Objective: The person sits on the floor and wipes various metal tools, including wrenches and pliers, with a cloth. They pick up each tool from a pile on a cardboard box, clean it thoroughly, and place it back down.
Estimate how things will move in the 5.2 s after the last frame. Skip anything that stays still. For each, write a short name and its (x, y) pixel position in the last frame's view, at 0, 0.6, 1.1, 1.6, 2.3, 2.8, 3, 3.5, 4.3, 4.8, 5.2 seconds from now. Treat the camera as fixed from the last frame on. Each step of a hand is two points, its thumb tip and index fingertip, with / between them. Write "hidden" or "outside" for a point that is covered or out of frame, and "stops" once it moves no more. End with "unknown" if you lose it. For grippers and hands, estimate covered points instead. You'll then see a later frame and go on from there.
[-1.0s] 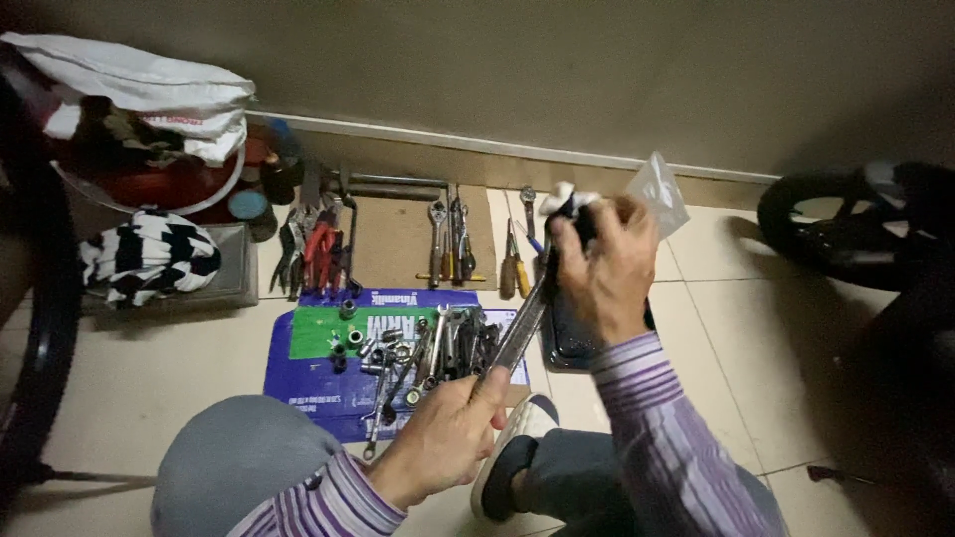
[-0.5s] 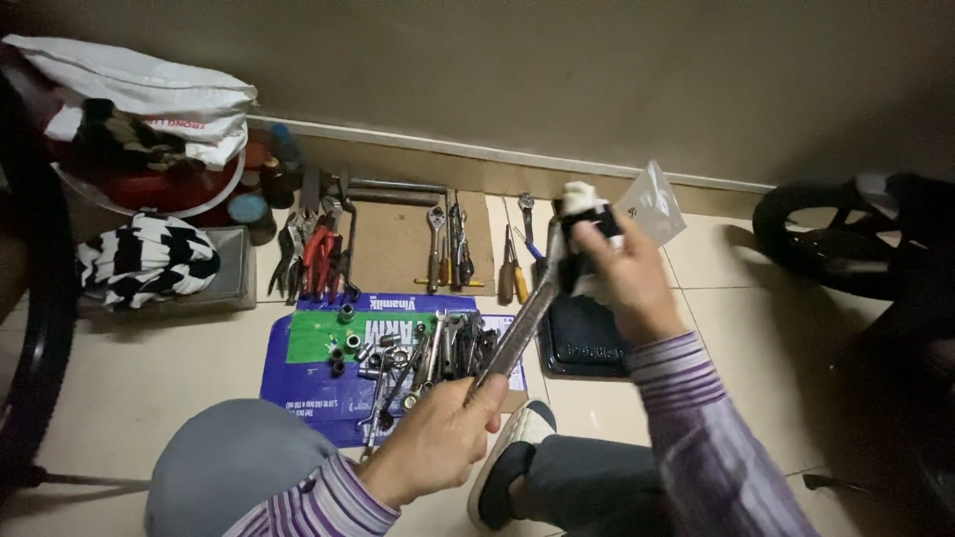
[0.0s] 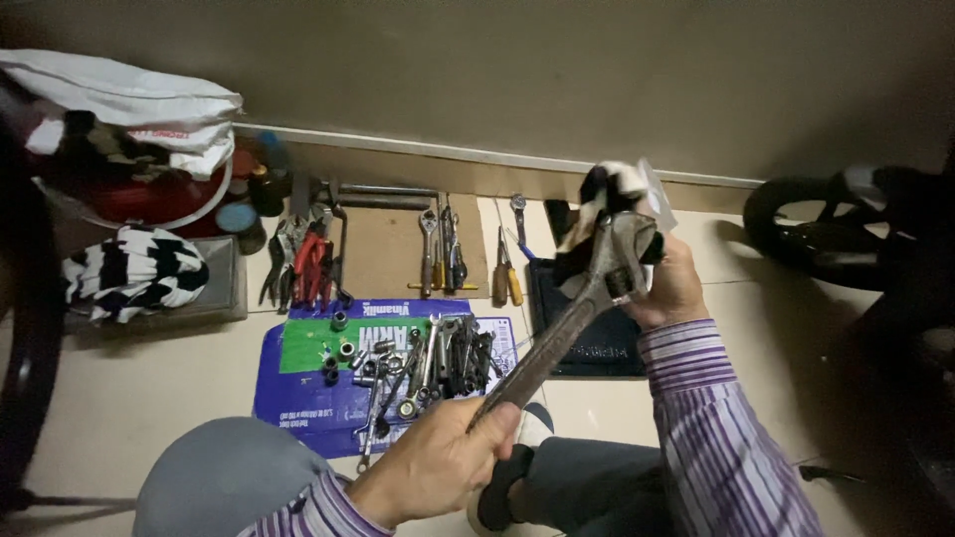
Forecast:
large adjustable wrench: (549, 349) (522, 341) (502, 352) (491, 352) (489, 357) (495, 353) (498, 362) (507, 363) (483, 359) (487, 375) (486, 366)
black and white wiping cloth: (609, 215) (604, 230) (569, 226) (562, 220) (551, 243) (593, 223) (582, 231) (586, 236) (553, 224) (517, 288) (515, 284)
left hand: (513, 403)/(503, 456) (511, 386)/(492, 349) (491, 355)/(538, 373) (482, 354)/(526, 378) (481, 359)/(524, 383) (483, 355)/(524, 384) (486, 365)/(525, 388) (494, 365)/(530, 399) (485, 350)/(496, 390) (490, 355)/(503, 404) (484, 352)/(498, 404)
right hand: (625, 224)/(614, 210) (582, 245)/(593, 230) (569, 233)/(578, 229) (574, 224)/(574, 241) (552, 253)/(559, 270) (623, 215)/(586, 213) (577, 231)/(572, 224) (582, 235)/(581, 212) (565, 217)/(556, 210) (512, 290)/(553, 275) (520, 267)/(530, 266)

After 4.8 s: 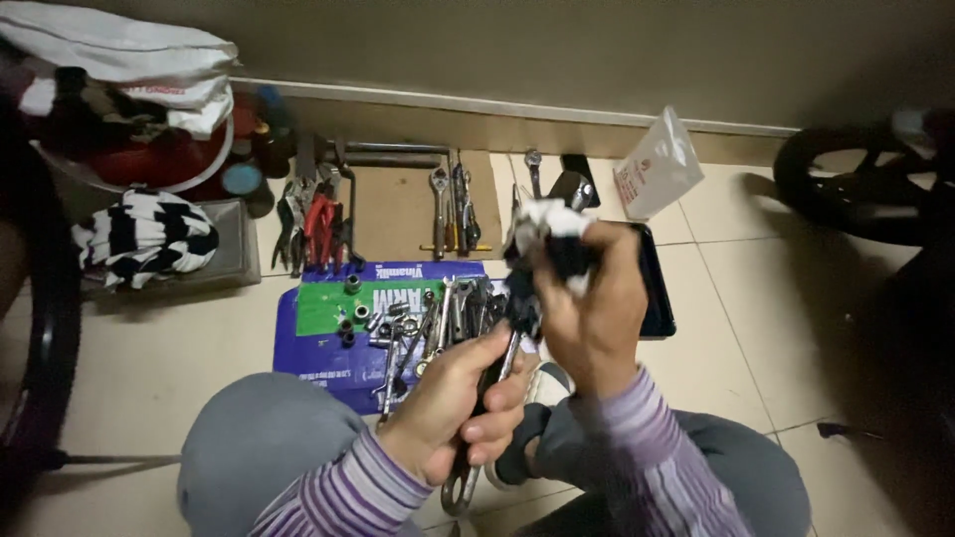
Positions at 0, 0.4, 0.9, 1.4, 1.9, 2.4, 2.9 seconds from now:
large adjustable wrench: (507, 343) (506, 333) (501, 331) (501, 328) (495, 339) (492, 326) (497, 313)
black and white wiping cloth: (540, 251) (537, 246) (561, 209) (577, 204) (515, 282) (515, 242) (592, 183)
left hand: (510, 322)/(525, 372) (504, 319)/(519, 373) (503, 323)/(514, 375) (504, 326)/(514, 370) (525, 359)/(522, 368) (494, 361)/(487, 308) (492, 364)/(485, 306)
right hand: (534, 252)/(580, 235) (542, 228)/(554, 226) (563, 193)/(574, 189) (611, 226)/(601, 179) (508, 271)/(527, 246) (523, 223)/(536, 221) (609, 155)/(606, 157)

